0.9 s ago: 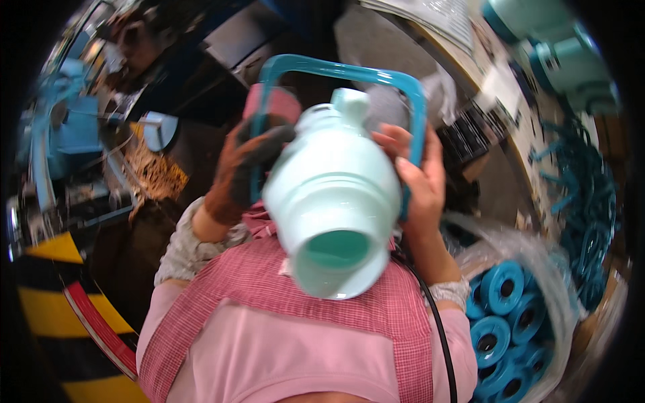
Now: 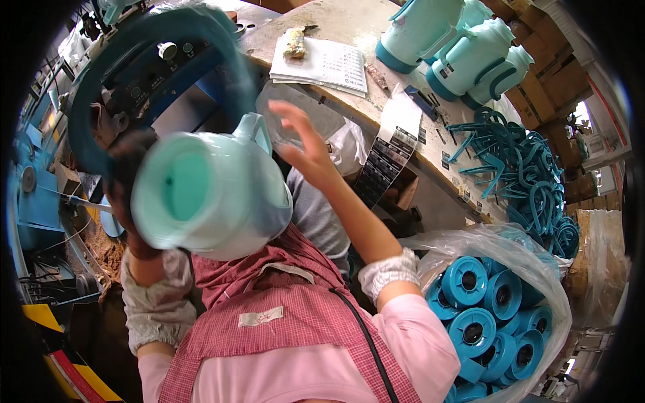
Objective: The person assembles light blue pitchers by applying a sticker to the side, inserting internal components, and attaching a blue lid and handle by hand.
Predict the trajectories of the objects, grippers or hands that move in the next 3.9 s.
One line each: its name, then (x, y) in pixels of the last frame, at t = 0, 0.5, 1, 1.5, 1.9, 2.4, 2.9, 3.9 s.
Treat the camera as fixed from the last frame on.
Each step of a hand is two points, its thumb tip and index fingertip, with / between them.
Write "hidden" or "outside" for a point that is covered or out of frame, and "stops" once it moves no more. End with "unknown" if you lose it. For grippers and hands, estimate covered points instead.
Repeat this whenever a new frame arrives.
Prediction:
light blue pitcher with teal carry handle: (214, 191) (383, 3) stops
light blue pitcher shell without base: hidden (185, 355) (202, 360) (132, 333) (97, 206) (150, 174) (218, 52) (269, 149)
left hand: (147, 197)/(148, 159) (178, 291)/(171, 284) (205, 361)/(188, 369) (167, 325)/(150, 320) (93, 249)/(79, 232) (88, 191)/(77, 167) (139, 117)/(128, 102) (324, 172)/(315, 77)
right hand: (291, 139)/(276, 118) (398, 8)/outside (376, 6)/(378, 1) (189, 259)/(156, 248) (263, 137)/(253, 123) (263, 191)/(258, 183) (316, 125)/(321, 121) (366, 131)/(341, 98)

